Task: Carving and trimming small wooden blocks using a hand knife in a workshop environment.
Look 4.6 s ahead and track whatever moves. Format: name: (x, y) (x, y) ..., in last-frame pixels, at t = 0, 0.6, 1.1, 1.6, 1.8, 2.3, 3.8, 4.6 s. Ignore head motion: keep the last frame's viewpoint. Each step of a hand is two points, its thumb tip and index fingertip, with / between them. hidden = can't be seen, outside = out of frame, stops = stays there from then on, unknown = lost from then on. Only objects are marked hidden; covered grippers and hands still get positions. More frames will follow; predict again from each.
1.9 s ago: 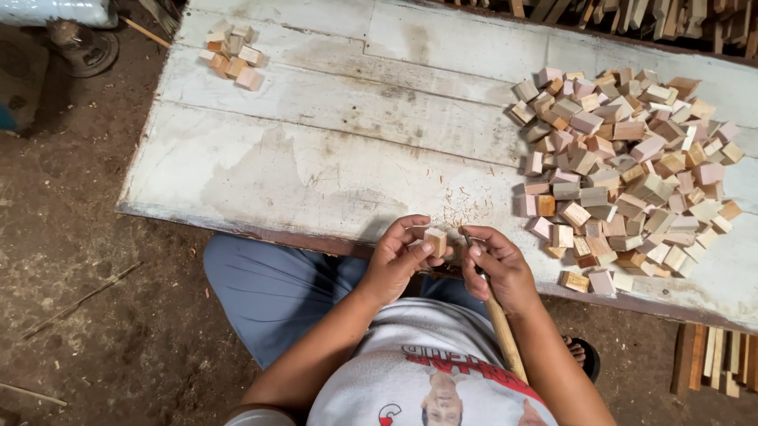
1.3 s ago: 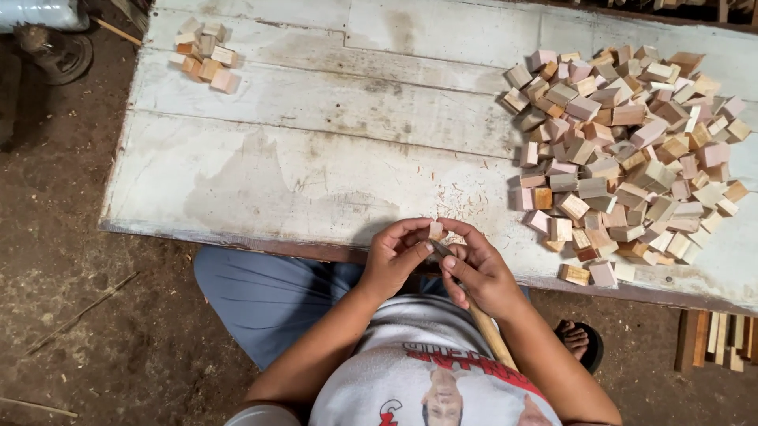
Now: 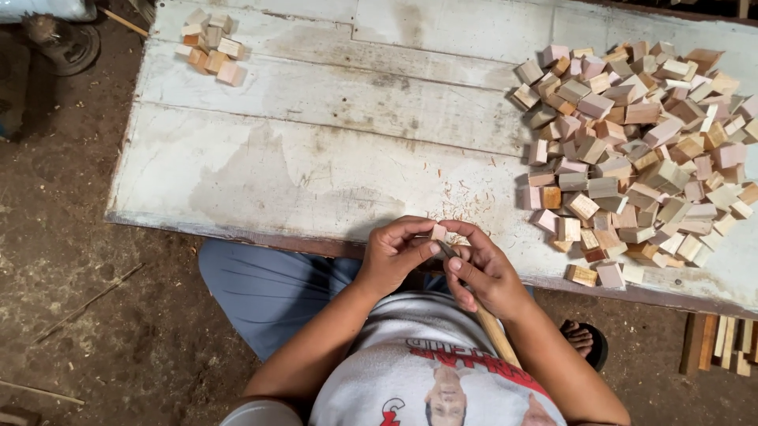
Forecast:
carving knife with long wooden handle: (486, 317) (490, 314) (508, 312) (489, 316) (490, 317) (510, 310) (497, 314) (521, 307)
small pinkish-tan wooden block: (438, 233) (441, 240) (435, 233) (437, 232) (437, 232) (445, 251) (446, 232) (436, 227)
left hand: (436, 248)/(433, 223) (442, 250)/(439, 226) (430, 226)/(442, 213) (442, 241)/(437, 222) (444, 241)/(440, 220) (451, 254)/(448, 232) (451, 247)/(446, 223) (436, 230)/(435, 208)
right hand: (453, 263)/(442, 228) (459, 255)/(448, 231) (483, 246)/(473, 216) (456, 259)/(446, 227) (459, 260)/(448, 228) (489, 243)/(477, 221) (468, 260)/(458, 230) (506, 238)/(500, 215)

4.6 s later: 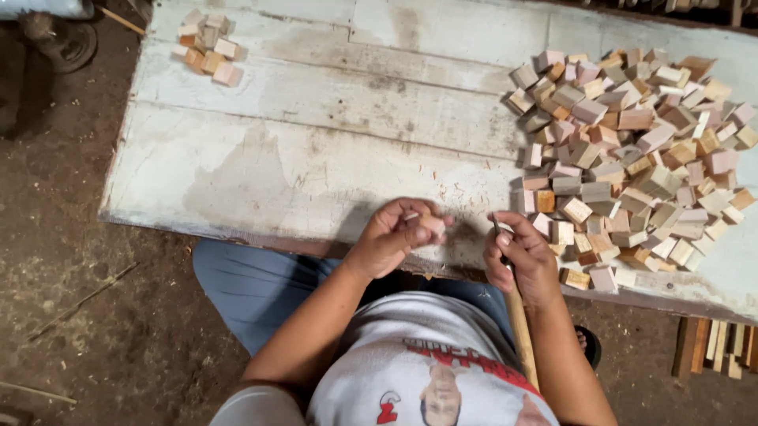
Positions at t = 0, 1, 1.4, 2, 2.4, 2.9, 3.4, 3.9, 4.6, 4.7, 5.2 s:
carving knife with long wooden handle: (515, 308) (483, 311) (481, 312) (500, 306) (486, 321) (486, 327) (482, 322) (487, 319) stops
left hand: (430, 230)/(430, 208) (444, 243)/(444, 222) (440, 242)/(444, 228) (446, 242)/(450, 232) (439, 248)/(439, 233) (440, 252)/(441, 240) (437, 254)/(431, 234) (445, 239)/(439, 220) (439, 242)/(437, 223) (444, 248)/(442, 226) (447, 240)/(448, 211)
right hand: (501, 238)/(495, 215) (454, 254)/(450, 223) (448, 257)/(444, 219) (481, 249)/(467, 223) (457, 266)/(449, 231) (453, 269)/(443, 241) (452, 269)/(441, 236) (460, 259)/(450, 227) (455, 254)/(447, 229) (465, 247)/(457, 224) (465, 254)/(458, 222)

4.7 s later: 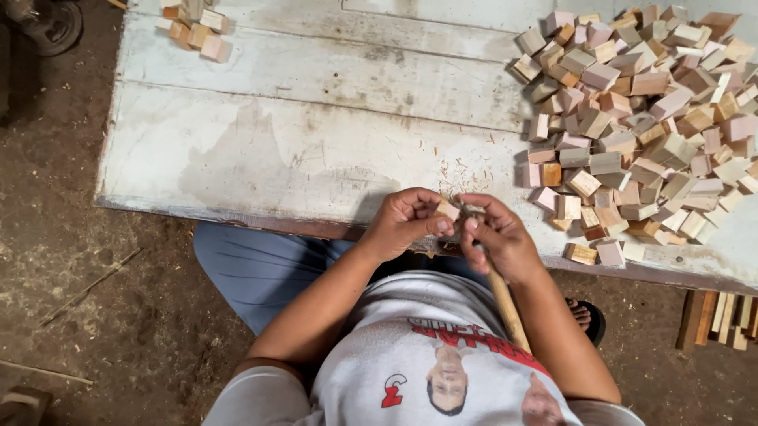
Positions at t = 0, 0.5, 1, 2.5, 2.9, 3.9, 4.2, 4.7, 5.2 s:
left hand: (451, 225)/(448, 202) (454, 216)/(454, 186) (444, 225)/(443, 204) (448, 222)/(446, 197) (441, 206)/(455, 188) (447, 228)/(446, 215) (442, 227)/(442, 210) (449, 225)/(445, 200) (449, 219)/(450, 192)
right hand: (473, 224)/(464, 200) (472, 231)/(465, 198) (462, 244)/(452, 205) (464, 236)/(453, 203) (489, 219)/(479, 189) (482, 226)/(471, 199) (461, 241)/(448, 210) (468, 233)/(458, 210) (466, 230)/(459, 207)

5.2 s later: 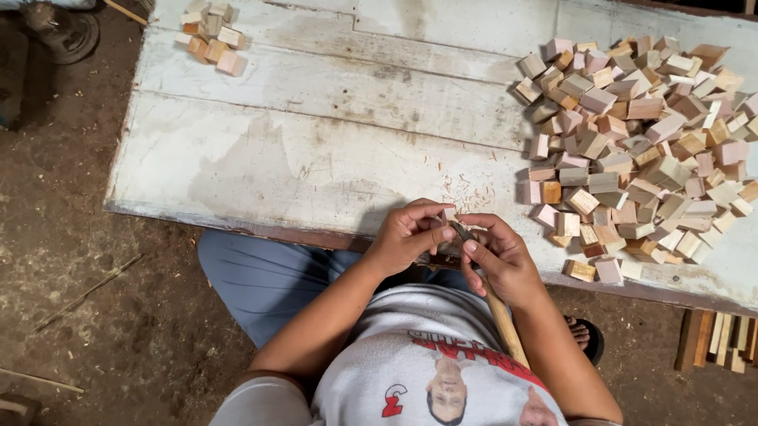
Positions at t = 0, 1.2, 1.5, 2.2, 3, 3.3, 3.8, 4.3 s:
carving knife with long wooden handle: (497, 308) (444, 209) (355, 138) (513, 256) (527, 308) (493, 309) (513, 302) (504, 307)
small pinkish-tan wooden block: (449, 215) (338, 135) (250, 73) (241, 63) stops
small pale pink wooden block: hidden hidden hidden hidden (464, 199) (449, 214) (452, 221) (448, 224)
left hand: (451, 233)/(452, 207) (357, 142)/(343, 126) (268, 84)/(253, 80) (406, 124)/(401, 109) (463, 214)/(459, 184) (446, 228)/(445, 209) (453, 231)/(445, 217) (450, 232)/(446, 221)
right hand: (468, 244)/(461, 222) (370, 120)/(370, 112) (279, 61)/(284, 57) (478, 166)/(467, 150) (506, 239)/(502, 205) (457, 241)/(453, 206) (487, 233)/(475, 209) (478, 239)/(466, 219)

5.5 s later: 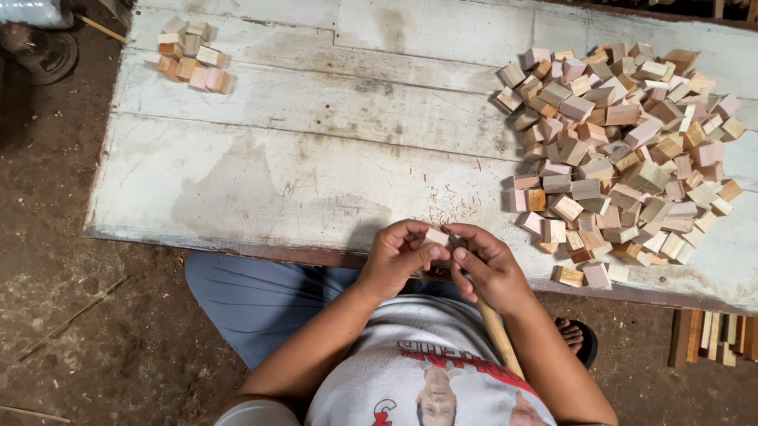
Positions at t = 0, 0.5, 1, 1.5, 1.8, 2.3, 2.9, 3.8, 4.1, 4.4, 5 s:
left hand: (445, 247)/(438, 232) (441, 250)/(435, 233) (438, 233)/(435, 210) (444, 249)/(434, 228) (445, 248)/(434, 227) (440, 246)/(430, 226) (446, 251)/(440, 228) (440, 246)/(434, 225) (444, 244)/(439, 227) (436, 245)/(431, 228) (437, 248)/(435, 230)
right hand: (462, 254)/(449, 231) (459, 256)/(446, 232) (461, 257)/(449, 233) (452, 266)/(443, 224) (452, 266)/(443, 227) (451, 260)/(439, 227) (468, 248)/(456, 221) (456, 266)/(446, 229) (468, 259)/(456, 233) (454, 264)/(443, 232) (457, 262)/(445, 238)

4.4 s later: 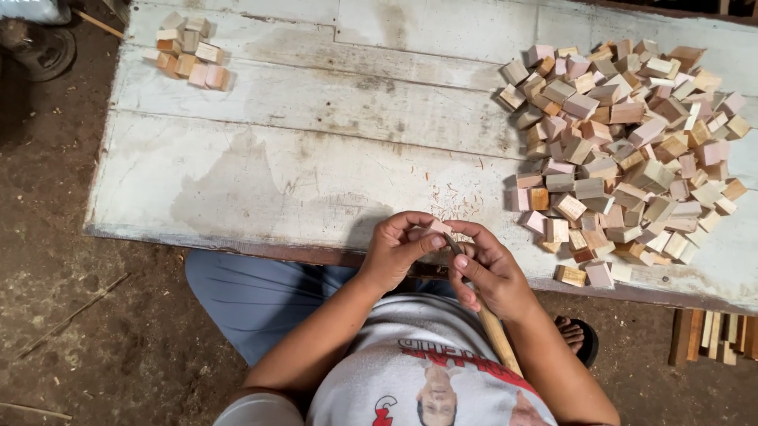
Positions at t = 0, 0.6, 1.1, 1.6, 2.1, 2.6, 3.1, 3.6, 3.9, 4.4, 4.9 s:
carving knife with long wooden handle: (489, 319) (490, 319) (509, 310) (485, 315) (480, 318) (492, 319) (501, 312) (497, 351) (507, 358) (490, 338) (498, 339)
small pale pink wooden block: (439, 227) (436, 234) (438, 231) (425, 221) (433, 224) (431, 228) (434, 232) (442, 285) (454, 277) (454, 249) (451, 257)
left hand: (439, 241)/(434, 223) (441, 244)/(438, 225) (425, 231)/(435, 215) (434, 234)/(428, 210) (425, 237)/(426, 216) (436, 236)/(429, 221) (435, 241)/(429, 226) (432, 288)/(442, 273) (450, 278)/(456, 270) (453, 262)/(444, 251) (455, 262)/(451, 246)
right hand: (458, 260)/(446, 228) (461, 258)/(449, 234) (490, 238)/(480, 208) (454, 254)/(448, 215) (446, 256)/(439, 218) (460, 252)/(451, 216) (475, 241)/(464, 215) (460, 282)/(442, 262) (472, 282)/(453, 248) (460, 273)/(452, 234) (470, 271)/(459, 236)

